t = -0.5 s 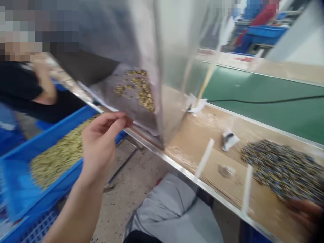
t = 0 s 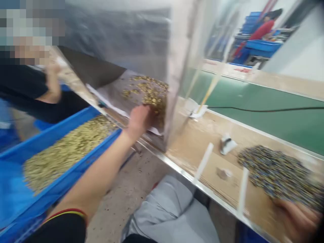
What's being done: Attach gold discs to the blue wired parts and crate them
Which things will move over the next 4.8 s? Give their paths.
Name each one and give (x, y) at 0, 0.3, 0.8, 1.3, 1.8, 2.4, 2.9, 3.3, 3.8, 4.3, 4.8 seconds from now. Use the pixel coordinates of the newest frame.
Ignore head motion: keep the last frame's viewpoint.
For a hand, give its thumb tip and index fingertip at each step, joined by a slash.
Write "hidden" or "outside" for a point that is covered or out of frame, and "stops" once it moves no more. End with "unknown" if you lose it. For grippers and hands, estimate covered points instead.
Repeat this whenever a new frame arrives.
gold disc: hidden hidden hidden (206, 175) (207, 174) (204, 176) (201, 172) (203, 170) (207, 172) (211, 174) (215, 176)
small blue wired part: hidden (274, 196) (271, 194) (252, 189) (246, 179) (229, 170) (229, 170) (228, 166) (230, 166) (234, 166) (226, 176)

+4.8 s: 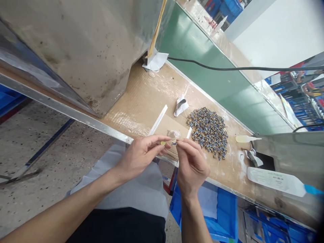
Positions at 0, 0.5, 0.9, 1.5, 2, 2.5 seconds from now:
gold disc: (163, 143) (163, 143) (162, 143) (162, 143) (163, 144) (169, 150)
small blue wired part: (174, 142) (167, 144) (166, 143) hidden hidden (170, 156)
left hand: (167, 145)/(172, 139) (166, 147)/(172, 138) (166, 147)/(172, 138) (165, 147)/(173, 139) (164, 147)/(173, 143) (166, 153)/(172, 149)
right hand: (180, 146)/(177, 144) (173, 146)/(170, 144) (172, 145)/(169, 143) (171, 149)/(165, 145) (168, 152)/(162, 148) (178, 157)/(179, 151)

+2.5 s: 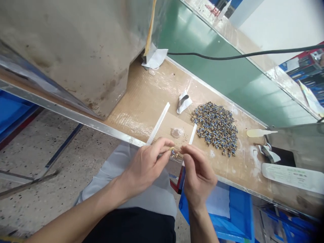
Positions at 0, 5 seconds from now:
right hand: (183, 155)/(183, 149) (225, 155)/(219, 155)

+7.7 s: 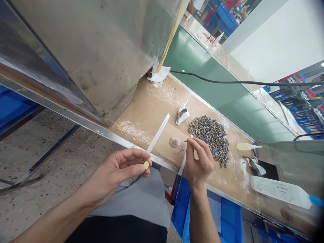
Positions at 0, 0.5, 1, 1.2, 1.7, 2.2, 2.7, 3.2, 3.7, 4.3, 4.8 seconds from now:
gold disc: (146, 165) (157, 164) (168, 169) (167, 169) (169, 172) (171, 172) (171, 174) (173, 176) (173, 173) (170, 175) (173, 178)
small blue wired part: (186, 141) (192, 145) (176, 168) (181, 167) (179, 172) (176, 172) (175, 173) (177, 177) (173, 179) (170, 182) (174, 186)
left hand: (148, 166)/(150, 159) (159, 166)/(160, 161) (169, 170)/(170, 162) (168, 172)/(169, 167) (170, 175)/(170, 169) (174, 178)/(172, 170) (174, 179)/(172, 170) (177, 181)/(177, 176) (174, 177)/(174, 175) (171, 177)/(168, 165) (170, 180)/(171, 168)
right hand: (190, 144)/(188, 141) (196, 148)/(195, 145) (182, 170)/(182, 168) (187, 169)/(186, 167) (184, 173)/(184, 171) (182, 174)/(183, 173) (181, 175)/(182, 174) (182, 179)/(185, 180) (175, 188)/(176, 189) (172, 191)/(173, 194) (177, 181)/(177, 181)

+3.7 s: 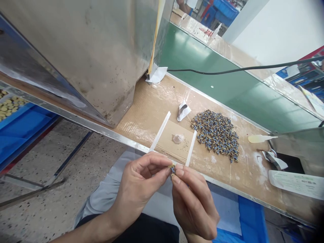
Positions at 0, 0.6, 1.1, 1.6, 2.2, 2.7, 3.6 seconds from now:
gold disc: (173, 165) (170, 168) (174, 171) (188, 180) (209, 201) (229, 222) (218, 223)
small blue wired part: (173, 171) (171, 174) (175, 179) hidden hidden (233, 227) (222, 222)
left hand: (174, 169)/(172, 167) (171, 170)/(168, 158) (172, 174)/(172, 162) (189, 182)/(182, 167) (196, 199)/(190, 197) (221, 222)/(219, 233) (219, 224)/(214, 237)
right hand: (176, 180)/(175, 179) (173, 183)/(172, 184) (179, 174)/(178, 173) (191, 190)/(192, 189) (245, 195)/(241, 196) (228, 227)/(240, 229) (219, 224)/(230, 223)

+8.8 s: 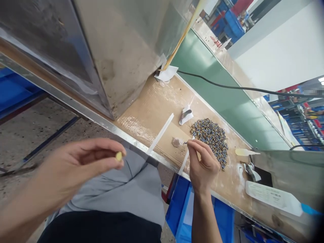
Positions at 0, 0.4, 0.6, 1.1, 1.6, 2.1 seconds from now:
gold disc: (119, 156) (142, 158) (145, 157) (147, 155) (148, 157) (155, 160)
small blue wired part: (185, 142) (183, 142) (183, 142) (188, 140) (186, 139) (194, 143)
left hand: (117, 159)/(115, 148) (144, 162)/(143, 153) (146, 160)/(146, 152) (149, 159)/(150, 153) (151, 160)/(151, 154) (156, 161)/(157, 156)
right hand: (192, 145)/(188, 143) (190, 145)/(185, 143) (189, 145)/(185, 143) (194, 143)/(190, 141) (194, 141)/(189, 139) (199, 146)/(197, 144)

